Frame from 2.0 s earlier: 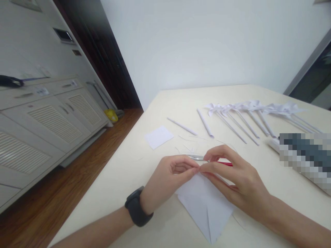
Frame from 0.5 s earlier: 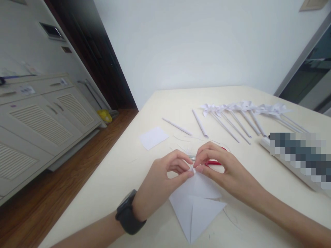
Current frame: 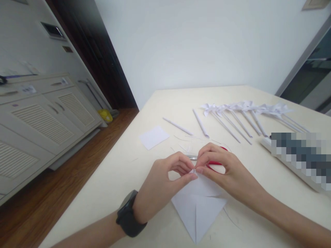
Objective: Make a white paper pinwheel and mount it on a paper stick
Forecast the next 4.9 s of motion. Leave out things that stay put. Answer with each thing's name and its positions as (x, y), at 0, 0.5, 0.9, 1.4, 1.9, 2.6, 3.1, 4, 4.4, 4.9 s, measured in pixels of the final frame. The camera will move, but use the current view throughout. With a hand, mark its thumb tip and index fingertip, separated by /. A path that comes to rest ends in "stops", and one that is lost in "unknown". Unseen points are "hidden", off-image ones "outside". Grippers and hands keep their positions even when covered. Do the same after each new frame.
white paper square with diagonal cuts: (196, 198) (197, 197) (197, 198) (196, 198) (194, 200) (191, 201) (186, 199) (185, 200) (189, 191) (189, 191)
left hand: (197, 174)/(194, 171) (195, 171)/(195, 176) (194, 173)/(194, 178) (196, 173)/(195, 177) (195, 174)/(194, 178) (196, 175)/(194, 178) (194, 171)/(193, 174) (195, 173)/(193, 176) (165, 135)/(168, 116) (180, 149)/(183, 154)

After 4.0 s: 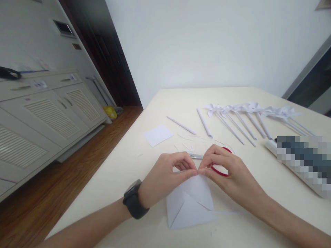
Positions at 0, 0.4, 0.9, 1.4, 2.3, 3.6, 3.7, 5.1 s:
white paper square with diagonal cuts: (188, 196) (192, 188) (192, 187) (192, 189) (191, 190) (189, 190) (188, 191) (189, 196)
left hand: (199, 171)/(197, 174) (173, 132)/(176, 115) (184, 147)/(187, 152) (197, 168)/(200, 137) (183, 147)/(184, 141) (177, 143)/(159, 157) (188, 157)/(167, 168) (196, 176)/(195, 177)

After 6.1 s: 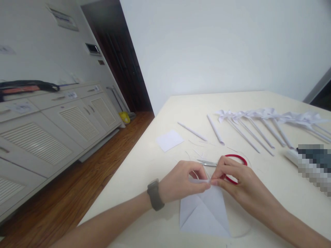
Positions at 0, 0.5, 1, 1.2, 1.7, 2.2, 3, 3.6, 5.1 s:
white paper square with diagonal cuts: (202, 204) (201, 202) (202, 203) (201, 197) (200, 200) (197, 207) (197, 207) (200, 203) (206, 216)
right hand: (213, 178)/(217, 188) (212, 178)/(214, 184) (219, 176)/(216, 182) (218, 174)/(215, 180) (216, 176)/(215, 181) (215, 174)/(216, 185) (212, 181)/(213, 186) (216, 179)/(215, 185) (220, 184)/(216, 186)

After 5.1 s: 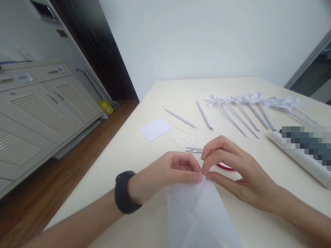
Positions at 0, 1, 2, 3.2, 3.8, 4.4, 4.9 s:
white paper square with diagonal cuts: (193, 214) (197, 206) (199, 207) (194, 213) (201, 204) (205, 203) (205, 204)
left hand: (204, 178)/(201, 178) (202, 172)/(203, 177) (205, 173)/(206, 181) (201, 174)/(202, 181) (202, 167)/(199, 173) (204, 167)/(203, 174) (206, 167)/(205, 175)
right hand: (209, 174)/(205, 177) (211, 171)/(206, 174) (210, 173)/(209, 172) (209, 173)/(208, 177) (222, 145)/(223, 140) (255, 136)/(272, 147) (257, 132)/(271, 143)

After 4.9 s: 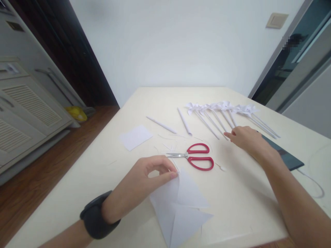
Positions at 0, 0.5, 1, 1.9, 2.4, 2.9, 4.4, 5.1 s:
white paper square with diagonal cuts: (176, 205) (178, 207) (179, 217) (171, 215) (171, 216) (173, 213) (181, 210) (181, 211)
left hand: (178, 171)/(178, 179) (177, 172)/(177, 179) (178, 180)/(175, 187) (176, 179)/(175, 179) (177, 184)/(175, 185) (181, 191)/(179, 193) (179, 194)/(179, 194) (179, 195)/(179, 193)
right hand: (225, 135)/(235, 144) (188, 164)/(186, 165) (183, 179)/(181, 180) (181, 176)/(180, 176) (183, 181)/(181, 182) (184, 190)/(185, 191) stops

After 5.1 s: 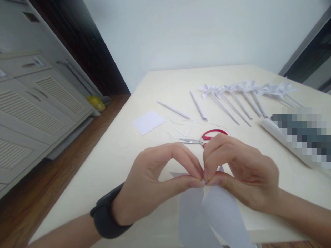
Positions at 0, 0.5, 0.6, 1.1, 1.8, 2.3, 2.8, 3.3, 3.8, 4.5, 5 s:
white paper square with diagonal cuts: (204, 203) (197, 199) (197, 199) (190, 194) (188, 193) (181, 185) (175, 172) (177, 170) (179, 173) (177, 172) (174, 173)
red-handled scissors: (201, 141) (201, 141) (201, 141) (201, 141) (201, 141) (201, 141) (212, 123) (202, 148) (200, 150) (199, 153) (219, 121)
left hand: (200, 184)/(201, 183) (196, 177)/(203, 174) (194, 175)/(202, 171) (190, 169)/(199, 171) (190, 171)/(198, 175) (187, 159)/(189, 163) (177, 146)/(178, 149) (177, 150)/(179, 151) (177, 151)/(178, 152) (175, 153)/(178, 153) (173, 146)/(177, 151)
right hand: (207, 181)/(206, 182) (205, 171)/(205, 173) (204, 170)/(205, 171) (200, 169)/(203, 169) (201, 172)/(204, 173) (218, 145)/(219, 143) (211, 141)/(212, 131) (200, 159)/(209, 148) (209, 161)/(207, 150) (214, 162)/(210, 154) (211, 132)/(219, 135)

